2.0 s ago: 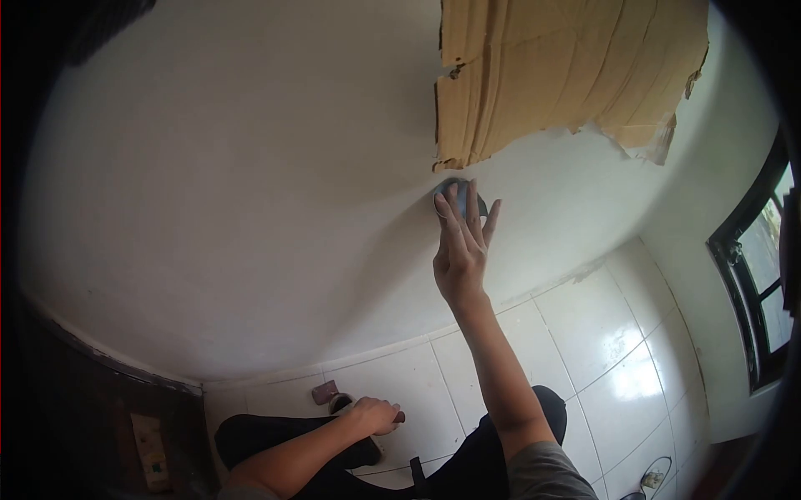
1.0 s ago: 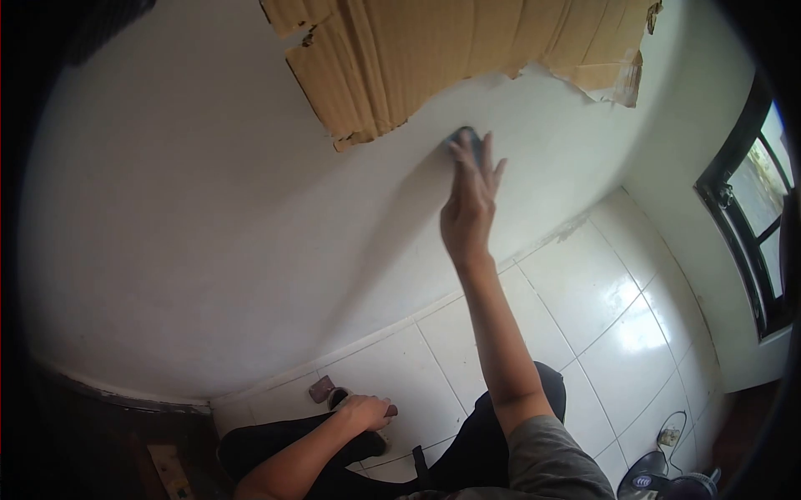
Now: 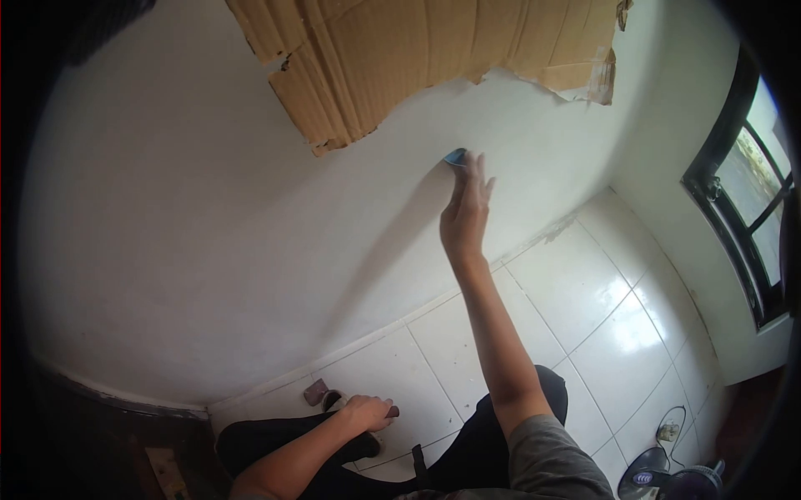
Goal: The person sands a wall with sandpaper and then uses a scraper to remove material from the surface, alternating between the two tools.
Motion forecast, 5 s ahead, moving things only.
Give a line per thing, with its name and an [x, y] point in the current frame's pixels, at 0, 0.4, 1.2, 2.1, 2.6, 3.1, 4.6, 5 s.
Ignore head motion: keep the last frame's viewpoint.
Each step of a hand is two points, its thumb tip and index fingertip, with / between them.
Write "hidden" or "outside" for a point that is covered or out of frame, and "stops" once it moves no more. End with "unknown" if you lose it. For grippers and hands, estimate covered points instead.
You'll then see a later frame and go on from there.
blue-backed sandpaper sheet: [458, 160] [508, 129] [511, 87] [539, 176] [542, 175] [546, 171] [544, 180] [541, 181]
right hand: [461, 179]/[470, 151] [500, 146]/[505, 120] [508, 115]/[500, 88] [536, 182]/[545, 165] [539, 180]/[545, 169] [544, 179]/[551, 166] [537, 188]/[536, 185] [536, 186]/[540, 178]

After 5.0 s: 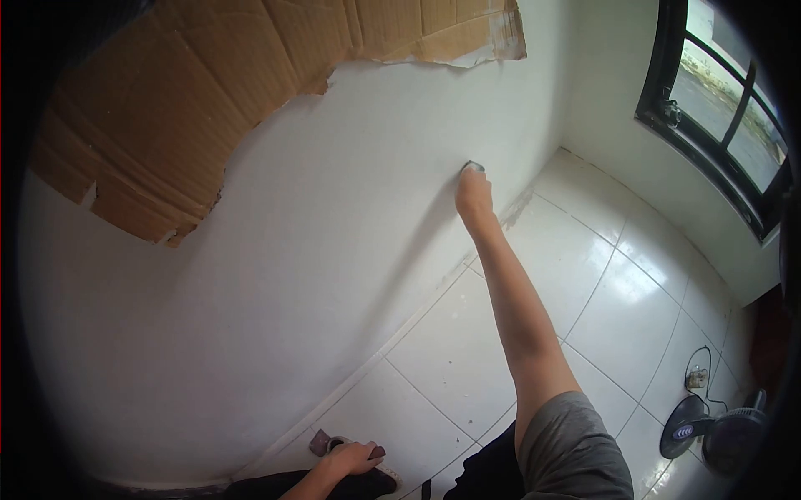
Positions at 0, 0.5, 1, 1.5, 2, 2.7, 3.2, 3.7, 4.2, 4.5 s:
blue-backed sandpaper sheet: [473, 169] [470, 139] [467, 129] [476, 131] [473, 144] [463, 170] [528, 178] [593, 103] [534, 98] [487, 95]
folded reddish-brown sandpaper: [377, 452] [376, 456] [375, 458] [374, 454] [375, 450] [427, 417] [509, 323] [597, 340] [493, 316] [535, 312]
left hand: [382, 460]/[369, 450] [380, 464]/[370, 455] [380, 467]/[370, 456] [378, 462]/[368, 452] [381, 459]/[370, 449] [434, 431]/[428, 402] [511, 343]/[502, 330] [590, 348]/[591, 342] [495, 320]/[483, 318] [546, 314]/[528, 314]
right hand: [469, 176]/[472, 166] [473, 148]/[475, 143] [462, 144]/[464, 140] [466, 149]/[470, 129] [459, 162]/[469, 134] [455, 193]/[463, 157] [528, 173]/[528, 176] [580, 87]/[587, 93] [530, 91]/[527, 94] [491, 107]/[493, 96]

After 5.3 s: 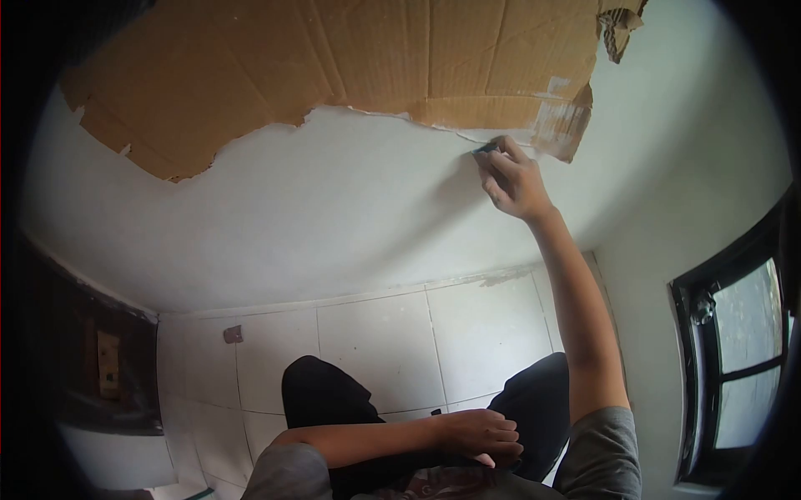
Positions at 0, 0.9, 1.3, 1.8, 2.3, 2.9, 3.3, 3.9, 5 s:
blue-backed sandpaper sheet: [488, 150] [478, 154] [477, 160] [477, 162] [476, 166] [474, 200] [482, 191] [447, 205] [483, 199]
folded reddish-brown sandpaper: hidden hidden hidden hidden hidden [416, 348] [365, 335] [383, 345] [360, 353]
left hand: [492, 465]/[514, 449] outside/[480, 496] outside [482, 488]/[492, 480] [463, 484]/[484, 469] [414, 358]/[407, 348] [373, 345]/[359, 339] [389, 353]/[376, 348] [370, 362]/[352, 357]
right hand: [487, 176]/[485, 164] [479, 172]/[479, 165] [479, 170]/[478, 163] [480, 171]/[478, 165] [476, 172]/[476, 165] [465, 205]/[471, 196] [461, 205]/[483, 183] [455, 226]/[453, 196] [466, 220]/[477, 192]

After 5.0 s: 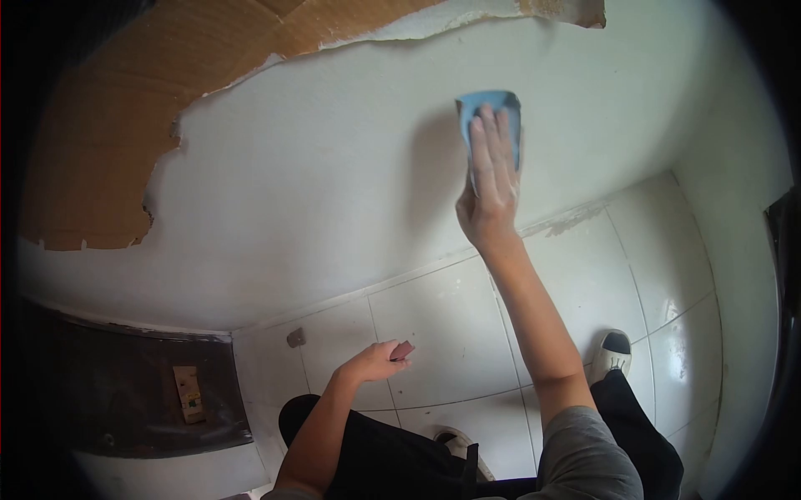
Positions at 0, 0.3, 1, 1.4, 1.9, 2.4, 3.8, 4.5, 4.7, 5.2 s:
blue-backed sandpaper sheet: [489, 125] [487, 67] [512, 57] [484, 62] [402, 71] [372, 78] [453, 87] [454, 71] [457, 61] [406, 92]
folded reddish-brown sandpaper: [402, 351] [398, 348] [418, 342] [419, 341] [417, 345] [415, 344] [477, 342] [490, 337] [460, 345] [451, 338]
left hand: [412, 362]/[395, 357] [407, 359]/[392, 354] [426, 354]/[410, 348] [428, 354]/[412, 348] [426, 357]/[410, 349] [427, 357]/[410, 351] [482, 354]/[468, 344] [496, 348]/[476, 332] [469, 357]/[451, 347] [468, 352]/[445, 348]
right hand: [478, 164]/[471, 118] [496, 110]/[471, 58] [511, 106]/[491, 47] [504, 117]/[468, 60] [407, 118]/[409, 69] [370, 137]/[366, 85] [459, 122]/[446, 85] [448, 116]/[442, 66] [462, 106]/[458, 62] [430, 129]/[419, 88]

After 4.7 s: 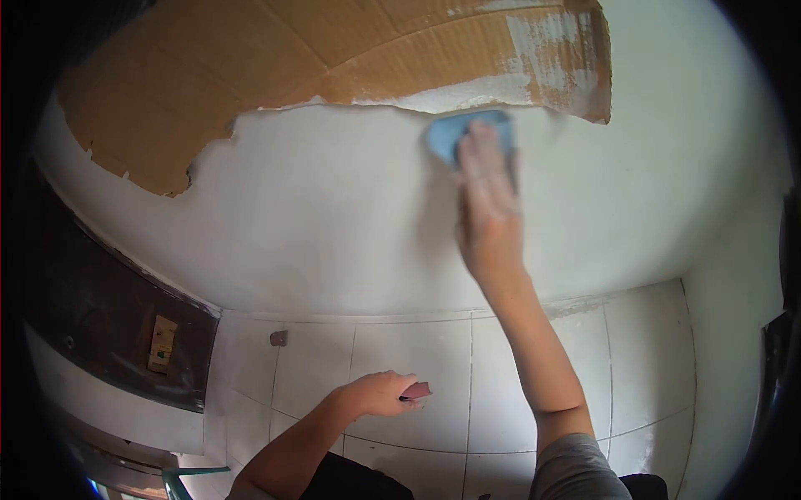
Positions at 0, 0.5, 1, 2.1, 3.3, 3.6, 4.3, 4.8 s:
blue-backed sandpaper sheet: [467, 137] [416, 155] [596, 165] [643, 196] [555, 225] [508, 275] [482, 291] [477, 296]
folded reddish-brown sandpaper: [416, 391] [409, 382] [420, 384] [442, 392] [436, 391] [393, 394] [370, 351] [367, 353]
left hand: [419, 404]/[407, 390] [419, 399]/[402, 390] [431, 400]/[416, 390] [447, 408]/[435, 396] [446, 405]/[432, 397] [396, 407]/[382, 397] [372, 363]/[360, 355] [369, 364]/[357, 358]
right hand: [462, 179]/[466, 139] [428, 192]/[428, 155] [572, 185]/[586, 152] [616, 205]/[633, 179] [527, 242]/[546, 219] [495, 293]/[504, 268] [476, 292]/[483, 285] [470, 297]/[481, 288]

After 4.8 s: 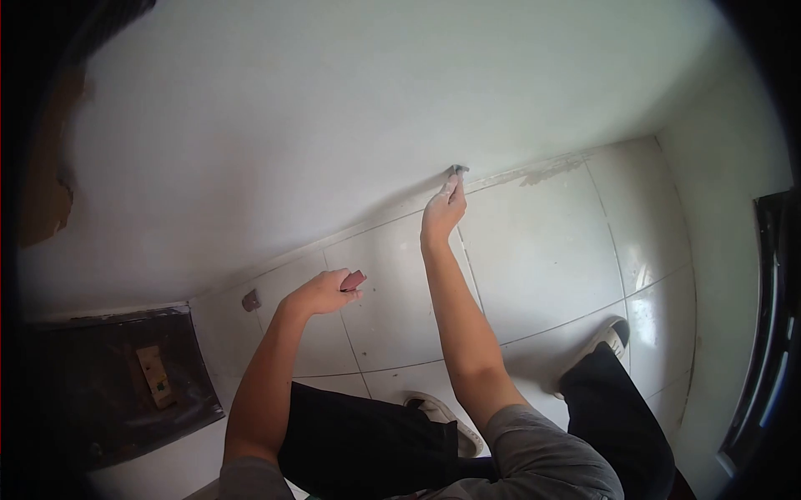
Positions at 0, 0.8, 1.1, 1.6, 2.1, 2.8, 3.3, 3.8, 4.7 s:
blue-backed sandpaper sheet: [457, 174] [456, 167] [451, 167] [464, 168] [463, 167] [466, 192] [433, 198] [395, 206] [401, 202]
folded reddish-brown sandpaper: [353, 281] [341, 284] [333, 292] [337, 294] [344, 286] [337, 291] [346, 286] [345, 287] [331, 306]
left hand: [361, 293]/[344, 291] [350, 296]/[333, 292] [342, 304]/[325, 300] [344, 306]/[329, 300] [351, 298]/[335, 294] [345, 303]/[329, 298] [354, 299]/[338, 292] [351, 300]/[337, 293] [339, 317]/[324, 312]
right hand: [451, 176]/[458, 164] [450, 174]/[455, 162] [442, 176]/[450, 158] [459, 168]/[464, 159] [450, 166]/[460, 156] [455, 191]/[464, 181] [427, 201]/[431, 192] [386, 205]/[393, 197] [403, 196]/[394, 202]

